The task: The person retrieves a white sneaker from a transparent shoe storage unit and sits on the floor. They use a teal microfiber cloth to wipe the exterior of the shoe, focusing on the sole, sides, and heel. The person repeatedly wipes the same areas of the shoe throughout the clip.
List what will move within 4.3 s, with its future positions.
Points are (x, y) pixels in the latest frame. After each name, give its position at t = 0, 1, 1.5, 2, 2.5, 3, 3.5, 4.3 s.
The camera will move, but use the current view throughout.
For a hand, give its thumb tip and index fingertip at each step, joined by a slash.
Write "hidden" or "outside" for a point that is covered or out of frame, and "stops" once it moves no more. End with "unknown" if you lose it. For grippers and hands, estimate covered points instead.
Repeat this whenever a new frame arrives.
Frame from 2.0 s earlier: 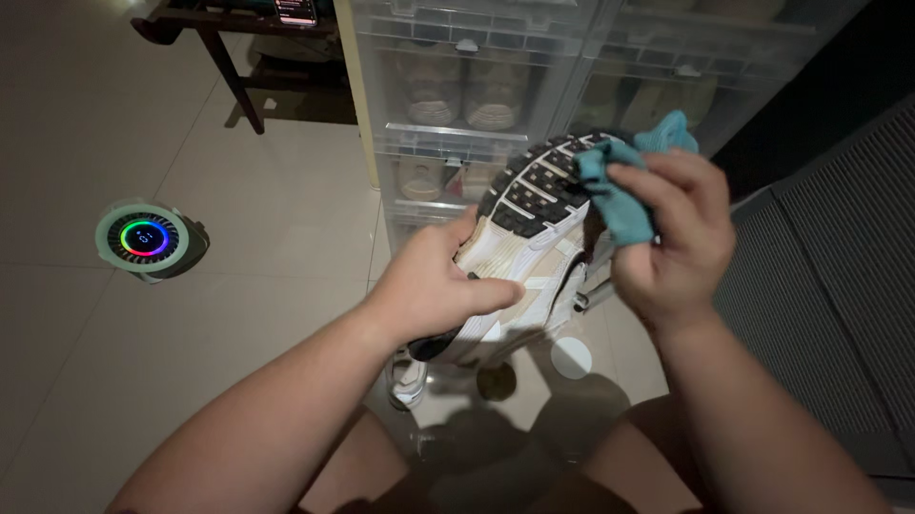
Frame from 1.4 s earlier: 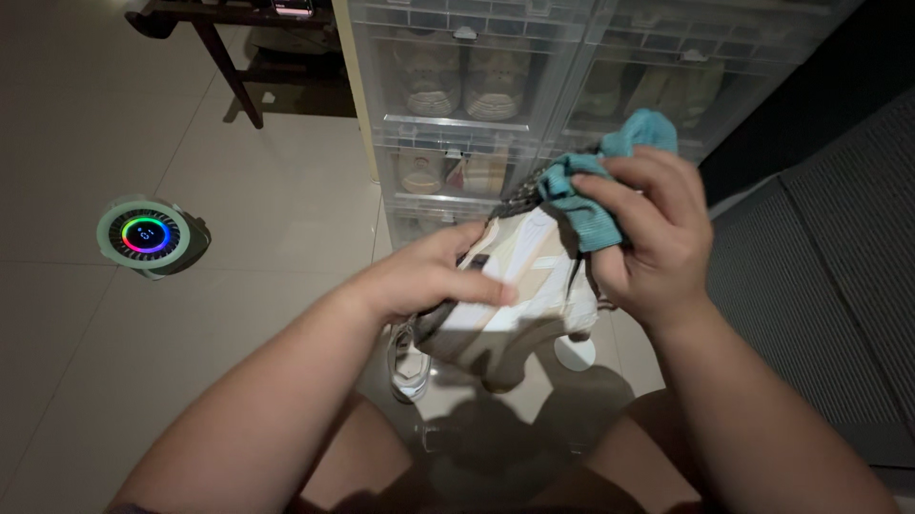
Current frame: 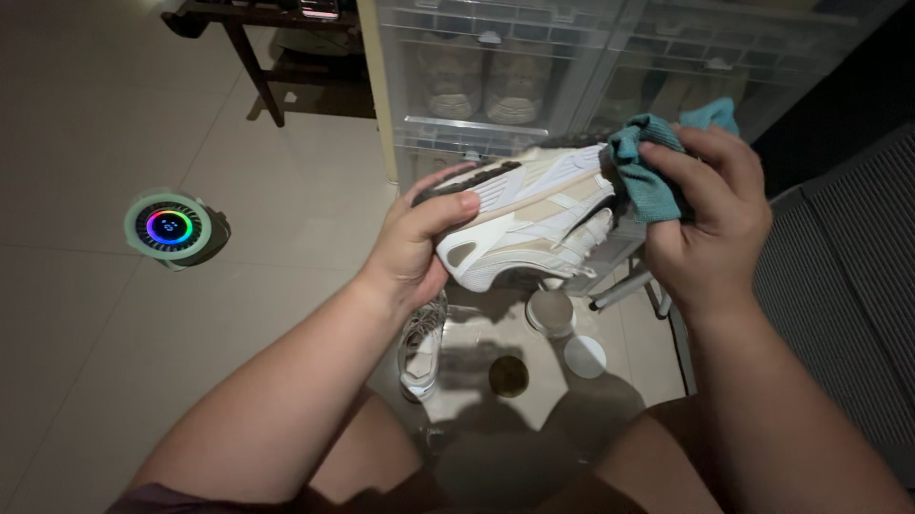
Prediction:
white and beige sneaker: (550, 207) (580, 206) (577, 210) (576, 216) (560, 232) (552, 242) (557, 252) (550, 231)
teal microfiber cloth: (658, 160) (685, 144) (745, 142) (730, 137) (633, 160) (603, 175) (596, 186) (575, 209)
left hand: (469, 198)/(483, 166) (479, 205)/(495, 179) (468, 203)/(509, 187) (473, 204)/(514, 187) (502, 226)/(495, 193) (500, 228)/(497, 198) (512, 236)/(506, 205) (502, 225)/(495, 197)
right hand: (645, 181)/(648, 149) (668, 191)/(656, 154) (753, 141)/(756, 115) (732, 155)/(733, 130) (617, 212)/(601, 175) (602, 224)/(583, 187) (603, 236)/(581, 194) (570, 258)/(548, 228)

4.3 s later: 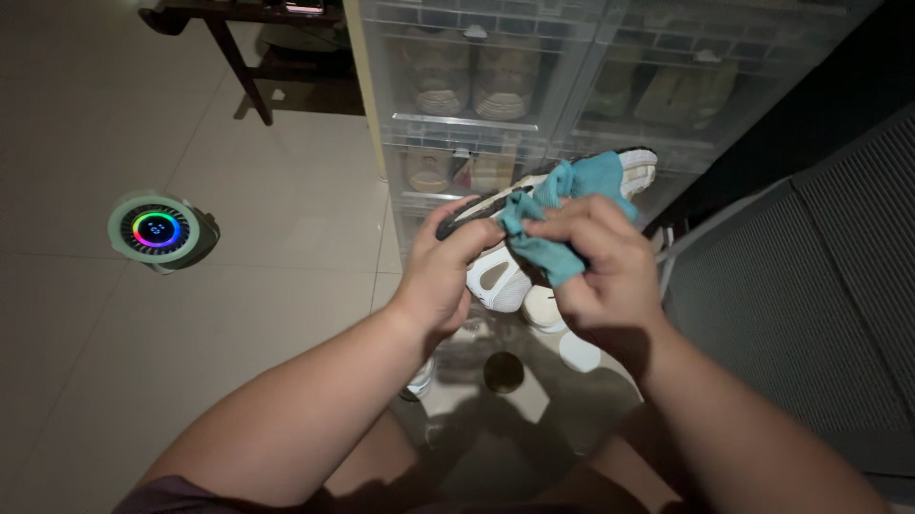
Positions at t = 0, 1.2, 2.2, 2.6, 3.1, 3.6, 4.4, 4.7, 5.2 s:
white and beige sneaker: (540, 228) (527, 229) (547, 225) (537, 232) (553, 214) (550, 219) (543, 232) (537, 240) (546, 236)
teal microfiber cloth: (565, 207) (569, 185) (581, 194) (577, 189) (658, 140) (639, 152) (561, 204) (573, 197) (631, 178)
left hand: (492, 224)/(486, 195) (485, 219)/(484, 197) (490, 233)/(488, 183) (493, 226)/(480, 187) (486, 220)/(479, 187) (487, 223)/(479, 191) (495, 211)/(500, 197) (496, 212)/(493, 197) (487, 197)/(498, 197)
right hand: (561, 255)/(539, 227) (571, 234)/(551, 204) (566, 261)/(549, 214) (573, 239)/(553, 203) (655, 185)/(640, 149) (623, 196)/(613, 160) (555, 270)/(536, 226) (568, 250)/(546, 215) (647, 177)/(640, 159)

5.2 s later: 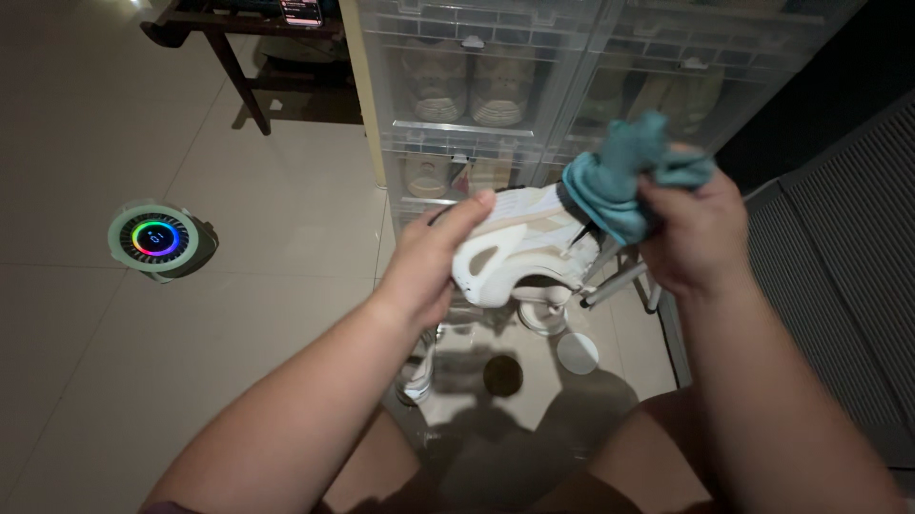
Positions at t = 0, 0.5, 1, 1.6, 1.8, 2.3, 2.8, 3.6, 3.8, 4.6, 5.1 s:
white and beige sneaker: (540, 237) (513, 258) (518, 255) (513, 264) (503, 268) (500, 266) (503, 266) (516, 269) (506, 287) (502, 288) (499, 284)
teal microfiber cloth: (623, 178) (572, 221) (600, 210) (583, 219) (571, 231) (556, 248) (554, 248) (576, 240) (563, 237) (557, 265) (557, 263)
left hand: (481, 199)/(493, 199) (485, 198)/(495, 200) (498, 217)/(484, 187) (504, 214)/(503, 192) (500, 212)/(506, 188) (497, 214)/(474, 161) (507, 214)/(483, 164) (534, 292)/(526, 210) (536, 268)/(515, 190) (505, 223)/(488, 181) (497, 218)/(482, 177)
right hand: (639, 177)/(631, 160) (573, 226)/(574, 197) (600, 206)/(607, 173) (570, 205)/(582, 190) (558, 214)/(576, 195) (559, 261)/(556, 217) (562, 257)/(554, 209) (579, 228)/(577, 199) (576, 241)/(569, 209) (565, 266)/(560, 246) (568, 274)/(566, 250)

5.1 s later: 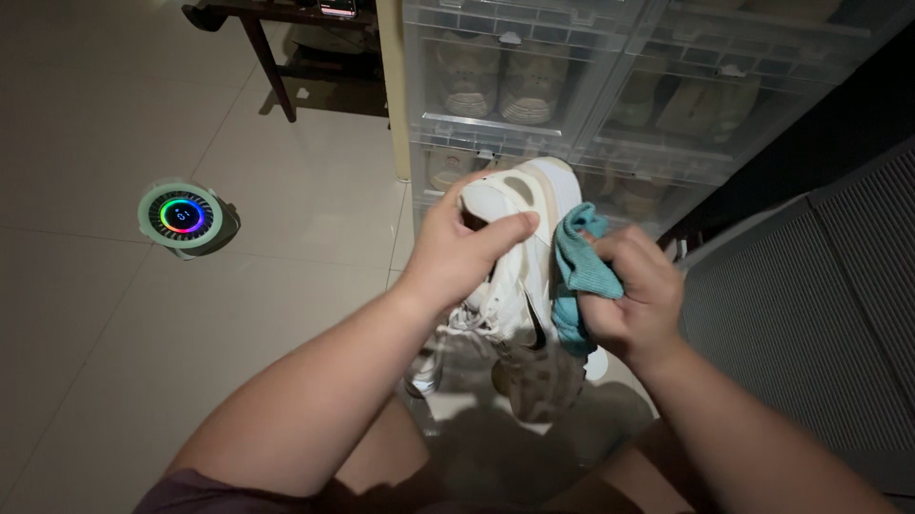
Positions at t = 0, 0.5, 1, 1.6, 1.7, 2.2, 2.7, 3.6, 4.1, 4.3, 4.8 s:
white and beige sneaker: (523, 286) (524, 274) (524, 273) (526, 286) (526, 286) (520, 267) (512, 248) (543, 277) (541, 256) (554, 251) (548, 257)
teal microfiber cloth: (583, 268) (584, 266) (587, 272) (588, 274) (589, 274) (580, 280) (603, 273) (610, 293) (596, 278) (613, 252) (594, 277)
left hand: (528, 220)/(513, 178) (523, 215)/(504, 173) (520, 217)/(504, 173) (527, 223)/(516, 186) (529, 223)/(516, 181) (518, 214)/(500, 163) (499, 193)/(482, 141) (542, 262)/(535, 181) (554, 261)/(532, 176) (575, 279)/(549, 183) (552, 258)/(531, 178)
right hand: (594, 279)/(593, 256) (594, 273)/(594, 254) (603, 271)/(600, 255) (598, 268)/(597, 254) (595, 270)/(595, 259) (585, 280)/(582, 259) (606, 270)/(609, 234) (579, 326)/(603, 270) (564, 291)/(590, 248) (582, 284)/(612, 216) (566, 288)/(591, 248)

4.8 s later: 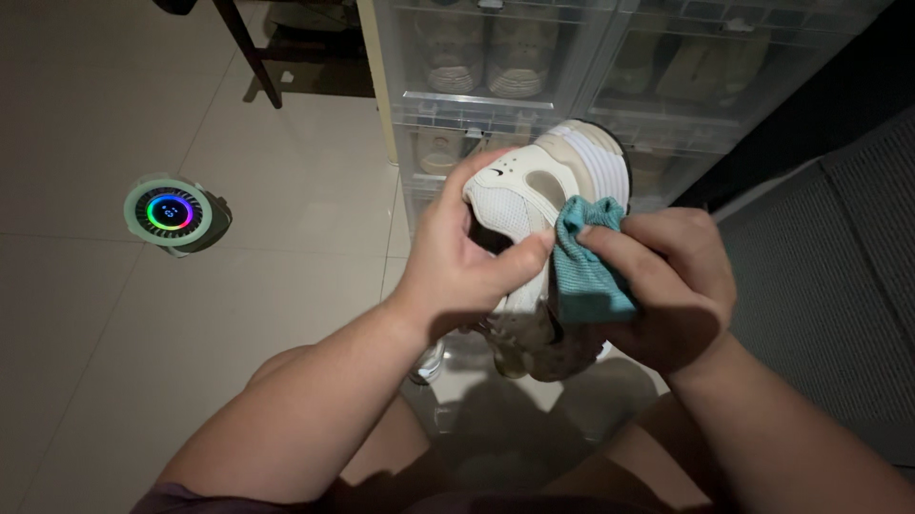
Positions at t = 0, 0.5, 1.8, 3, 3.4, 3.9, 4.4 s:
white and beige sneaker: (540, 240) (537, 243) (536, 256) (559, 213) (550, 193) (514, 177) (517, 193)
teal microfiber cloth: (590, 260) (625, 270) (633, 223) (667, 241) (641, 233) (690, 211) (622, 225)
left hand: (544, 241)/(520, 154) (516, 227)/(492, 142) (525, 195)/(503, 148) (530, 234)/(490, 152) (502, 184)/(530, 166) (553, 228)/(538, 181) (565, 265)/(547, 235)
right hand: (561, 273)/(585, 229) (598, 279)/(613, 232) (572, 253)/(628, 182) (575, 276)/(650, 195) (565, 261)/(637, 190) (684, 189)/(702, 176) (602, 249)/(603, 189)

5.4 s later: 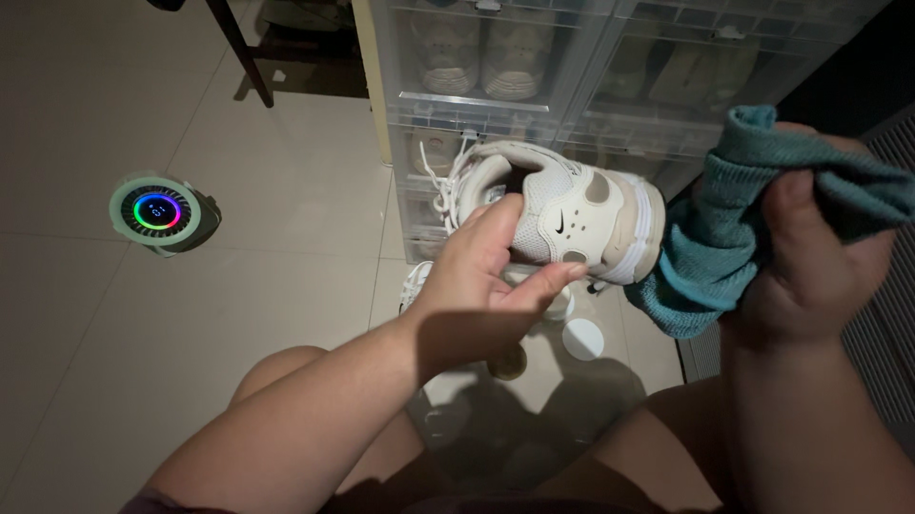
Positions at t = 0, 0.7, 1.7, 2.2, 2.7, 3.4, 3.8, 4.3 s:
white and beige sneaker: (546, 211) (535, 211) (527, 219) (532, 204) (527, 232) (517, 268) (511, 245) (495, 215)
teal microfiber cloth: (743, 211) (650, 237) (639, 228) (577, 267) (624, 207) (587, 231) (551, 267) (545, 274)
left hand: (585, 271)/(566, 227) (577, 274)/(552, 240) (569, 247)/(563, 210) (532, 197)/(530, 163) (546, 213)/(544, 191) (531, 216)/(545, 210) (502, 188)/(526, 184) (464, 163)/(492, 152)
right hand: (786, 178)/(765, 178) (655, 289)/(636, 205) (627, 245)/(625, 205) (562, 297)/(570, 243) (616, 222)/(619, 189) (579, 241)/(589, 206) (528, 283)/(545, 241) (533, 284)/(539, 252)

